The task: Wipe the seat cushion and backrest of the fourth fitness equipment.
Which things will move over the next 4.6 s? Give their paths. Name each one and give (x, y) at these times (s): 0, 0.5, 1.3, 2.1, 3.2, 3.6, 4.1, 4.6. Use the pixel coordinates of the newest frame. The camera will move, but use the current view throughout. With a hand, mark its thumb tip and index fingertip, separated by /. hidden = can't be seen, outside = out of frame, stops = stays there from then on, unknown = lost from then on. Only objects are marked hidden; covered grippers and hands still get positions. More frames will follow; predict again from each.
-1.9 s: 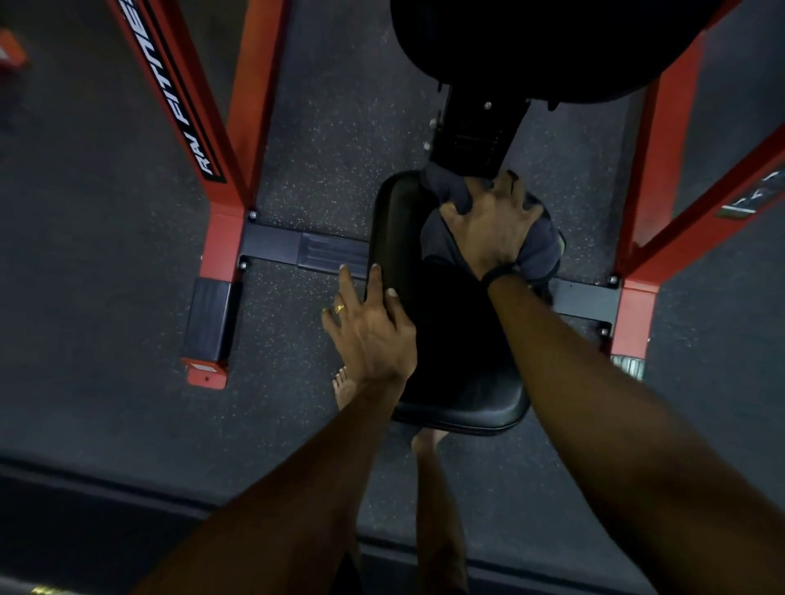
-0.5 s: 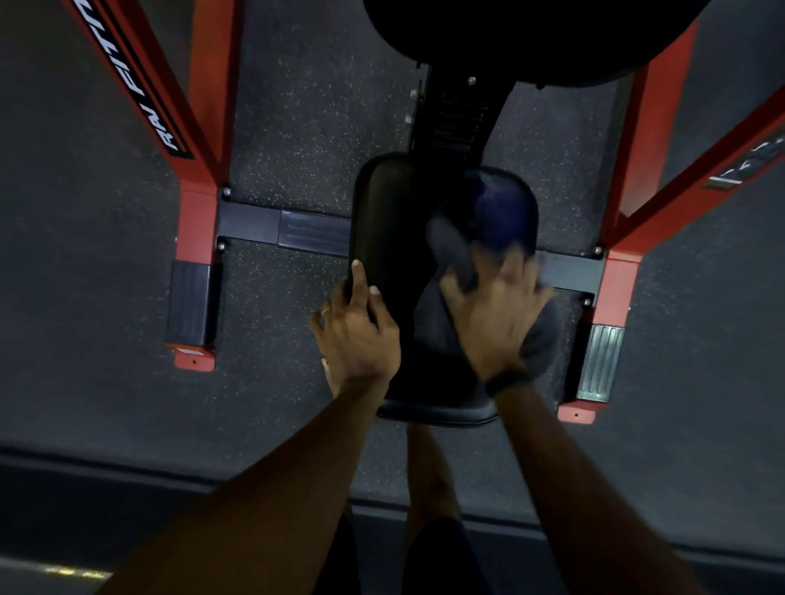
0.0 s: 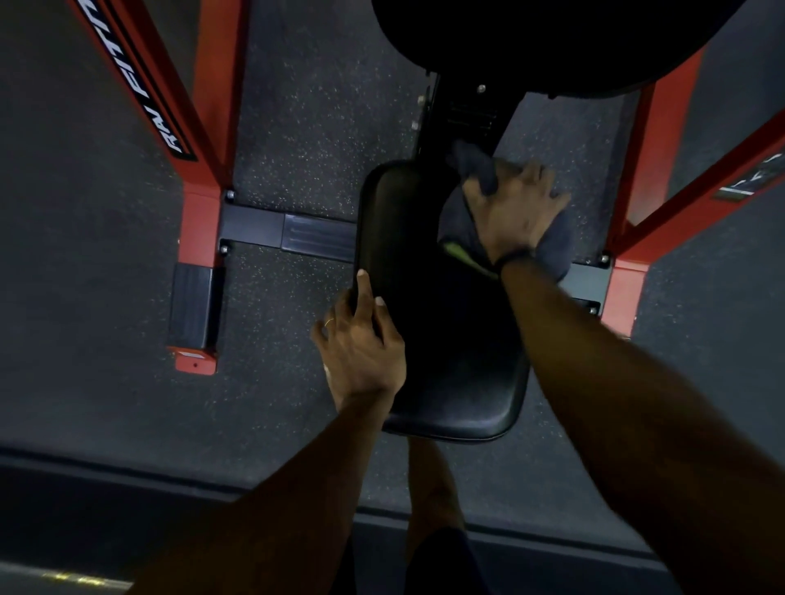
dark grey cleaning cloth: (503, 218) (475, 331) (449, 234) (404, 299) (490, 227) (492, 226) (487, 356) (516, 202)
left hand: (378, 300)/(360, 274) (377, 299)/(360, 276) (376, 301)/(358, 276) (279, 298)/(262, 278) (393, 301)/(372, 270) stops
right hand: (479, 183)/(501, 183) (445, 301)/(470, 282) (410, 210)/(430, 206) (347, 306)/(354, 293) (450, 202)/(466, 184) (448, 214)/(464, 196) (455, 325)/(476, 295) (488, 178)/(509, 166)

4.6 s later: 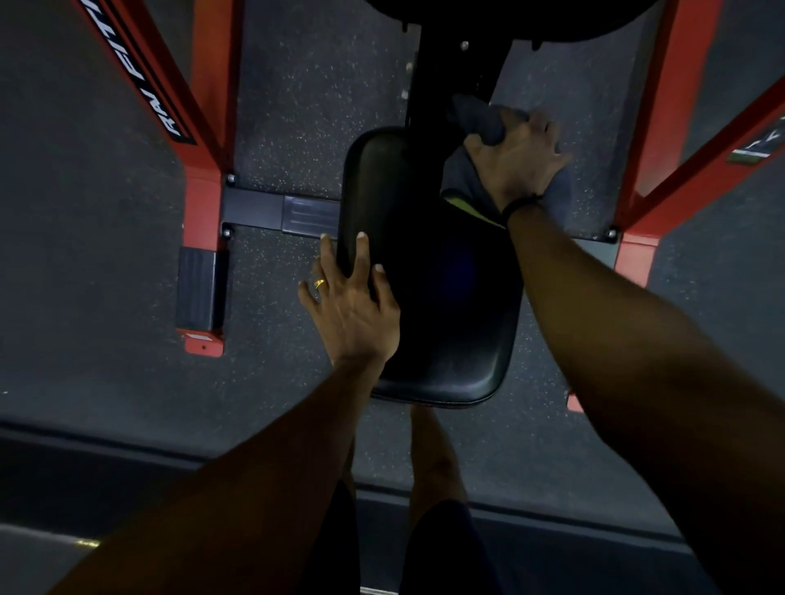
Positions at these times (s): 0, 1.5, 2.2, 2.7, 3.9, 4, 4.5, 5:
dark grey cleaning cloth: (505, 166) (398, 337) (508, 170) (481, 328) (396, 405) (417, 389) outside hidden
left hand: (373, 267)/(357, 239) (276, 242)/(271, 217) (386, 257)/(373, 221) (388, 255)/(370, 219) (328, 366)/(328, 336) (357, 373)/(350, 321) unknown
right hand: (474, 141)/(498, 128) (330, 348)/(342, 304) (464, 134)/(490, 137) (463, 311)/(492, 277) (347, 396)/(377, 332) (369, 398)/(409, 322) unknown

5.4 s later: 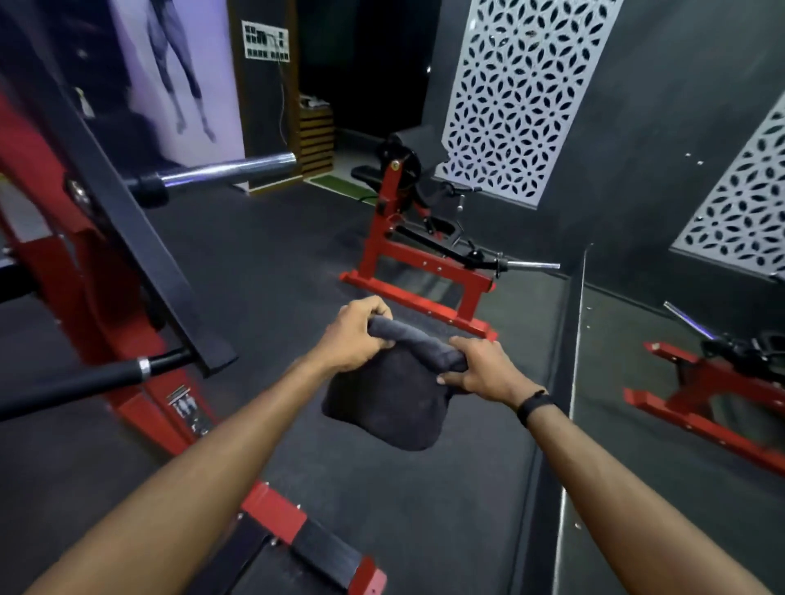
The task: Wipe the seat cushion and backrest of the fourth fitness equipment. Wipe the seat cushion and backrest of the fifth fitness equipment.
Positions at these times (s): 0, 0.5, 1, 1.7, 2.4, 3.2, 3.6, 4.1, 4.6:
dark grey cleaning cloth: (395, 383) (439, 261) (461, 209) (434, 157) (392, 135) (365, 122) (364, 116) (372, 127) (391, 127)
left hand: (391, 343)/(385, 329) (409, 240)/(404, 228) (442, 184)/(437, 176) (414, 134)/(410, 130) (375, 115)/(372, 113) (350, 105)/(348, 103) (350, 106)/(350, 104) (364, 117)/(364, 116) (382, 120)/(383, 120)
right hand: (436, 379)/(454, 362) (475, 258)/(492, 245) (491, 202)/(503, 194) (455, 142)/(463, 136) (408, 125)/(415, 120) (378, 116)/(383, 112) (377, 114)/(381, 111) (387, 125)/(389, 121) (403, 125)/(404, 122)

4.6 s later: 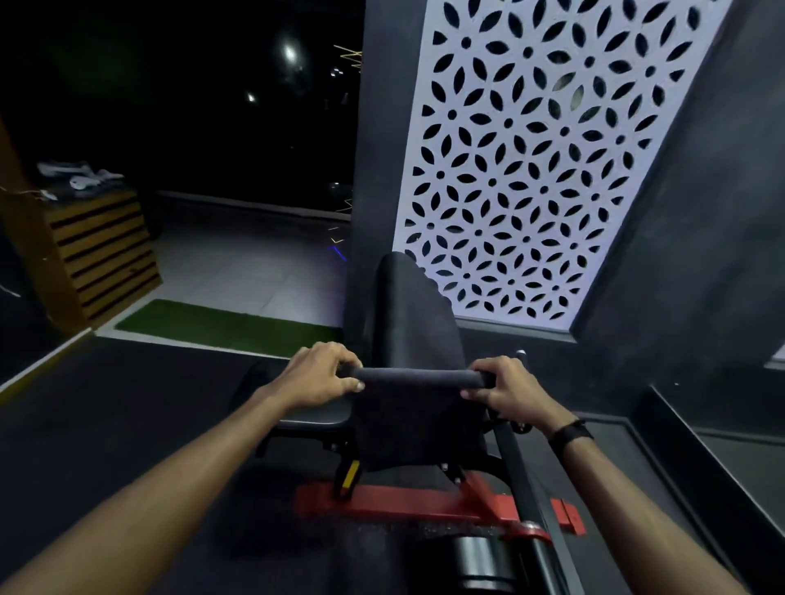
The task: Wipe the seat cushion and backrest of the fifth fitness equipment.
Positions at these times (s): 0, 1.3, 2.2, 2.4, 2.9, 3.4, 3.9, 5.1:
dark grey cleaning cloth: (417, 415) (395, 351) (387, 339) (393, 338) (393, 315) (400, 287) (401, 268) (448, 313)
left hand: (365, 385)/(362, 375) (355, 301)/(352, 290) (363, 298)/(356, 280) (365, 299)/(353, 278) (362, 291)/(352, 277) (379, 274)/(368, 264) (391, 255)/(378, 252) (419, 259)/(408, 250)
right hand: (462, 395)/(471, 393) (365, 337)/(383, 310) (358, 350)/(378, 311) (363, 344)/(378, 310) (373, 310)/(383, 291) (381, 281)/(391, 266) (382, 263)/(387, 253) (452, 315)/(455, 309)

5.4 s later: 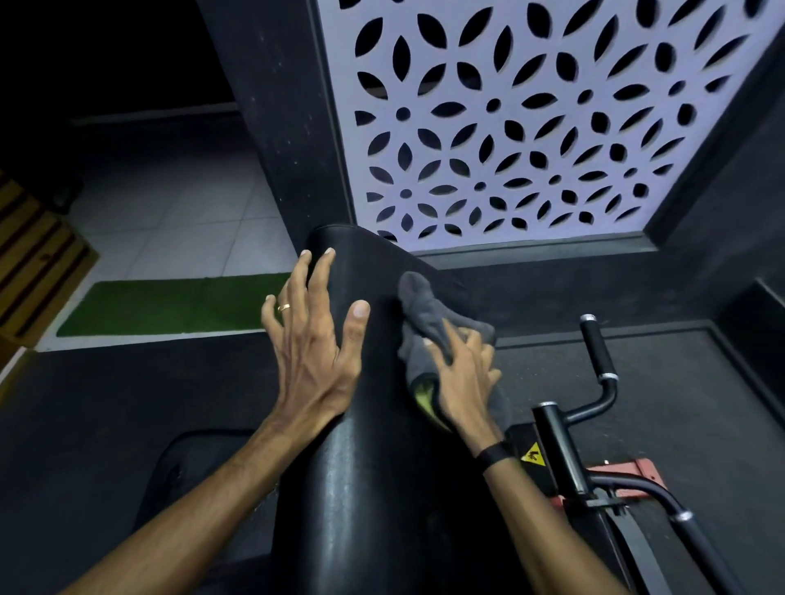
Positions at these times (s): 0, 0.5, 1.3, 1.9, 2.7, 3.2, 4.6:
dark grey cleaning cloth: (444, 350) (469, 337) (417, 381) (395, 360) (399, 324) (405, 354) (463, 332)
left hand: (356, 296)/(330, 251) (352, 292)/(321, 249) (340, 294)/(317, 248) stops
right hand: (429, 339)/(440, 320) (472, 341)/(483, 324) (378, 349)/(402, 329) (354, 339)/(375, 308) (375, 308)/(393, 274) (396, 335)/(397, 313) (447, 316)/(463, 332)

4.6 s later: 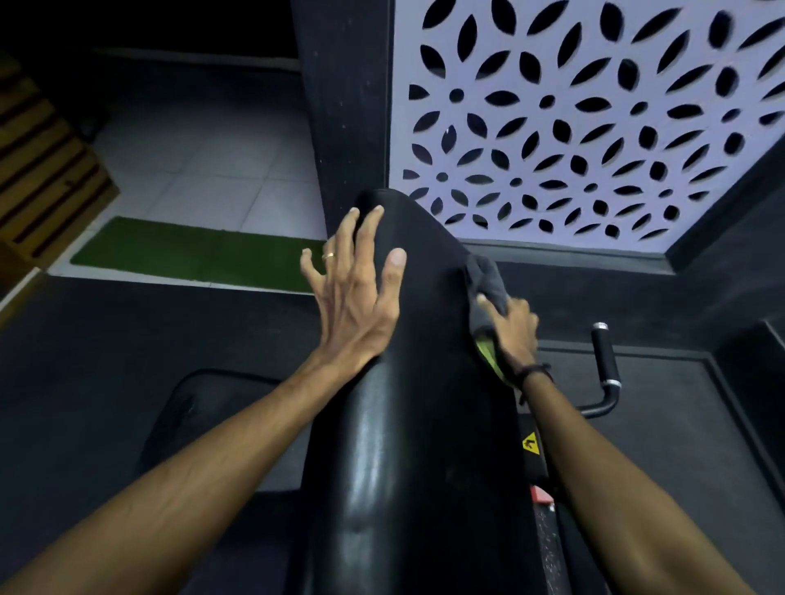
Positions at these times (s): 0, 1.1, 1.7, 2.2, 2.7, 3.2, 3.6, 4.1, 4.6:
dark grey cleaning cloth: (489, 314) (456, 367) (458, 459) (516, 474) (521, 505) (521, 544) (521, 523) (503, 538) (469, 562)
left hand: (396, 248)/(379, 209) (412, 261)/(408, 256) (457, 335)/(456, 298) (462, 349)/(462, 311) (466, 372)/(476, 333) (461, 369)/(475, 333) (458, 378)/(477, 350) (455, 373)/(473, 348) (453, 368)/(469, 343)
right hand: (479, 296)/(487, 315) (439, 338)/(457, 326) (435, 427)/(448, 402) (506, 462)/(516, 451) (505, 477)/(524, 492) (511, 517)/(520, 553) (514, 495)/(525, 528) (497, 519)/(508, 545) (459, 550)/(479, 557)

